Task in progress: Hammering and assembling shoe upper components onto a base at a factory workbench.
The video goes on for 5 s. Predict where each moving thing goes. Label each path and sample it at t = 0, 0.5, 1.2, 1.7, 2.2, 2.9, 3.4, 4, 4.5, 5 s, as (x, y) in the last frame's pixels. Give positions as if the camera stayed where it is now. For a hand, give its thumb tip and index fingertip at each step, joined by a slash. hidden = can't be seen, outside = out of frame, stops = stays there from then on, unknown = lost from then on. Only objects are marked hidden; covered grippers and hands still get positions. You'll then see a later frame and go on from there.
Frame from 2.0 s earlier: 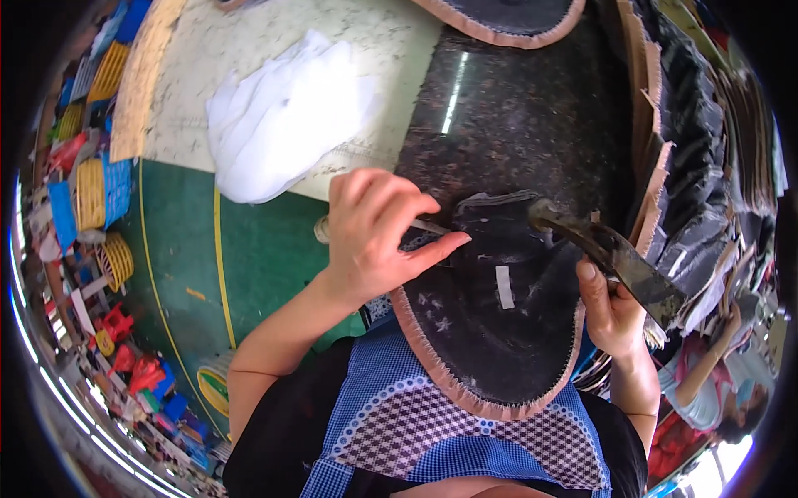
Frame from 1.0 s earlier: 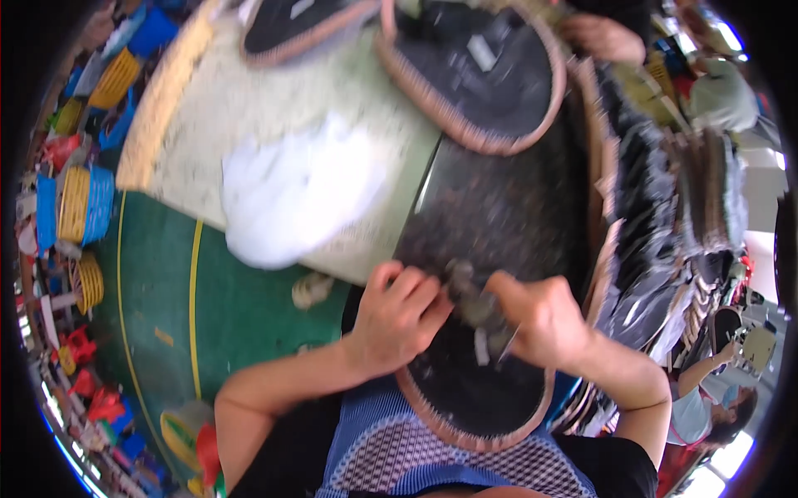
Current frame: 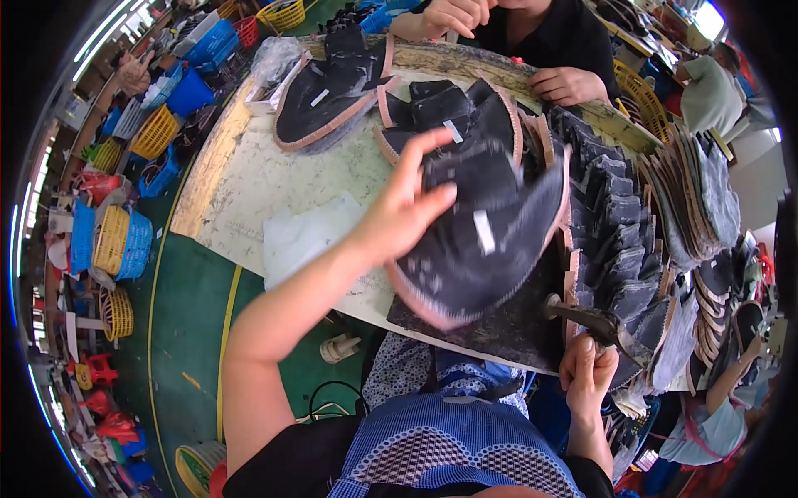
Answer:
metal cobbler's hammer: (601, 327) (555, 307) (543, 308) (465, 260) (312, 113) (328, 127) (541, 350) (537, 372) (514, 371) (520, 367)
black shoe upper with tan trim: (476, 237) (456, 160) stops
black shoe upper with tan trim: (324, 100) (324, 100) (324, 111) (276, 139) (280, 147) (258, 250) (427, 414) (441, 386) stops
left hand: (457, 192)/(449, 134) (433, 122)/(431, 88) (307, 104)/(323, 87) (225, 155)/(238, 136) (247, 161)/(261, 145) (153, 225)/(158, 182) (436, 325)/(455, 325) (465, 324)/(473, 320) (452, 331)/(460, 324) (449, 333)/(453, 325)
right hand: (590, 336)/(573, 364) (541, 320)/(533, 345) (510, 329)/(519, 342) (434, 291)/(451, 307) (314, 147)/(325, 144) (320, 145)/(311, 167) (492, 388)/(485, 363) (519, 390)/(520, 368) (502, 381)/(503, 376) (499, 382)/(500, 369)

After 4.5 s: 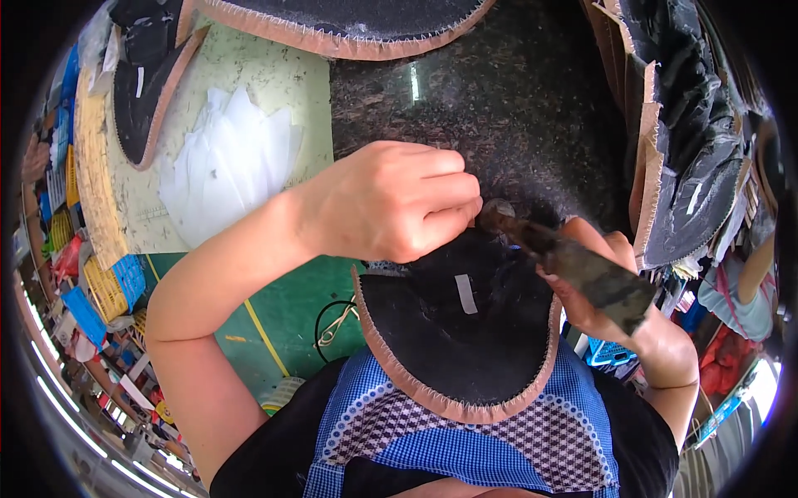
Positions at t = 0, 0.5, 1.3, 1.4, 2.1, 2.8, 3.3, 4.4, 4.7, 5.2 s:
metal cobbler's hammer: (561, 258) (572, 256) (573, 245) (553, 272) (567, 228) (586, 239) (522, 235) (570, 225) (531, 256) (533, 233)
black shoe upper with tan trim: (459, 311) (458, 306) (459, 307) (461, 307) (461, 305) (452, 309) (452, 320) (432, 319) (428, 311) (426, 319)
left hand: (453, 217)/(463, 205) (449, 221)/(452, 212) (444, 230)/(454, 215) (444, 230)/(453, 220) (443, 221)/(457, 205) (425, 222)/(431, 211) (429, 220)/(435, 206) (414, 236)/(417, 220) (408, 240)/(407, 210) (411, 240)/(399, 215)
right hand: (547, 276)/(547, 266) (545, 283)/(541, 261) (545, 276)/(552, 248) (540, 281)/(550, 252) (549, 258)/(563, 230) (548, 249)/(540, 232) (550, 262)/(533, 224) (537, 262)/(525, 241) (525, 255)/(519, 240) (522, 255)/(511, 238)

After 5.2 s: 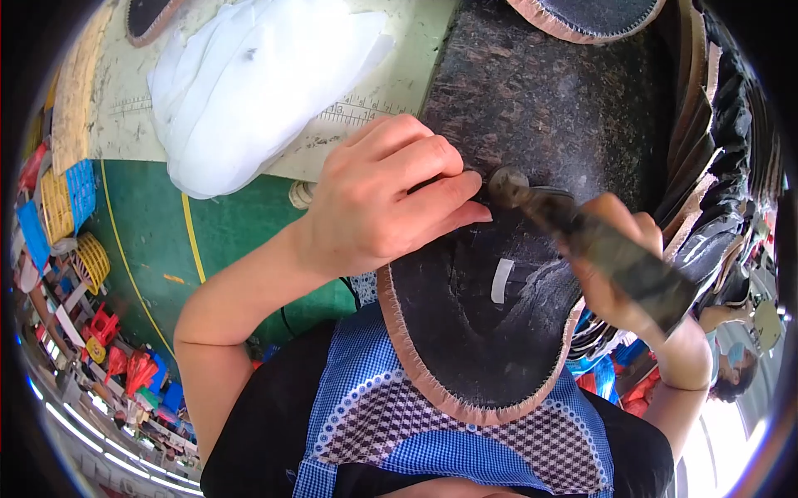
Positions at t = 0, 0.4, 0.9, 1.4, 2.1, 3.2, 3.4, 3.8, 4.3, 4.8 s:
metal cobbler's hammer: (589, 239) (581, 240) (577, 239) (593, 212) (650, 174) (685, 173) (707, 191) (719, 143) hidden hidden
black shoe upper with tan trim: (484, 304) (485, 304) (485, 304) (496, 304) (499, 293) outside stops
black shoe upper with tan trim: (151, 17) (151, 17) (151, 17) (151, 17) (151, 17) (151, 17) hidden hidden hidden (78, 287)
left hand: (459, 211)/(471, 181) (457, 208)/(468, 181) (448, 208)/(457, 177) (469, 214)/(473, 192) (480, 219)/(480, 176) unknown
right hand: (570, 257)/(569, 239) (568, 246)/(565, 234) (566, 248)/(564, 228) (566, 225)/(568, 210) (623, 212)/(612, 208) (676, 194)/(647, 228) (692, 213)/(660, 227) (691, 171)/(673, 179) unknown

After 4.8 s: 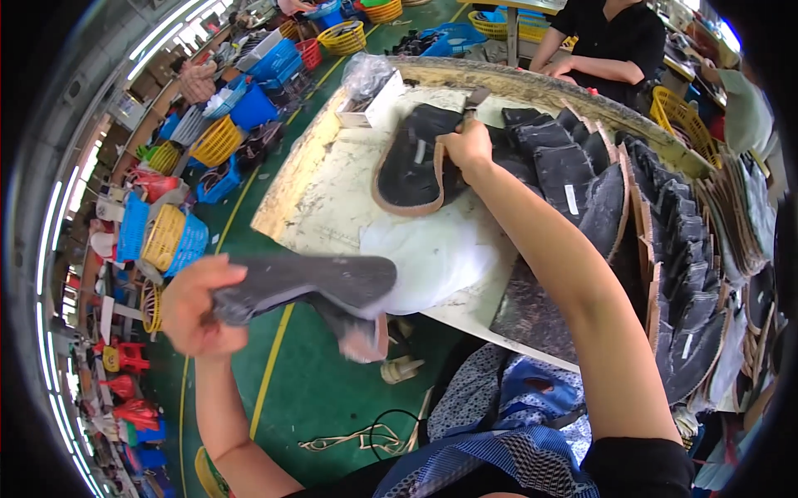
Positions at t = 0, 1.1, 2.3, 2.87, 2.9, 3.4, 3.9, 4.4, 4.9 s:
metal cobbler's hammer: (471, 110) (624, 342) (605, 378) (622, 396) (626, 395) (586, 387) (622, 354) stops
black shoe upper with tan trim: (305, 293) (530, 385) (530, 393) (541, 405) (538, 404) (532, 405) (530, 422) stops
left hand: (222, 286)/(211, 294) (507, 318)/(516, 302) (539, 329)/(546, 321) (564, 341)/(568, 335) (564, 339)/(568, 333) (558, 331)/(562, 324) (546, 335)/(557, 328) (541, 336)/(550, 326) (540, 340)/(551, 328)
right hand: (437, 136)/(451, 134) (592, 381)/(597, 342) (579, 389)/(593, 373) (599, 412)/(607, 399) (608, 408)/(613, 399) (587, 404)/(593, 380) (600, 372)/(601, 362) (592, 369)/(594, 363) (594, 364)/(596, 357)

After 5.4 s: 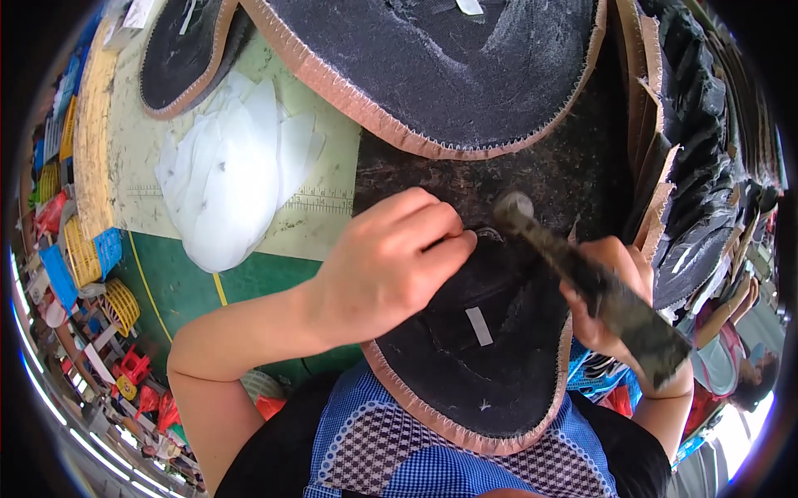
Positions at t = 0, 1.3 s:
metal cobbler's hammer: (586, 279) (560, 244)
left hand: (452, 259)/(467, 243) (437, 252)/(447, 241)
right hand: (548, 293)/(561, 270) (550, 270)/(554, 246)

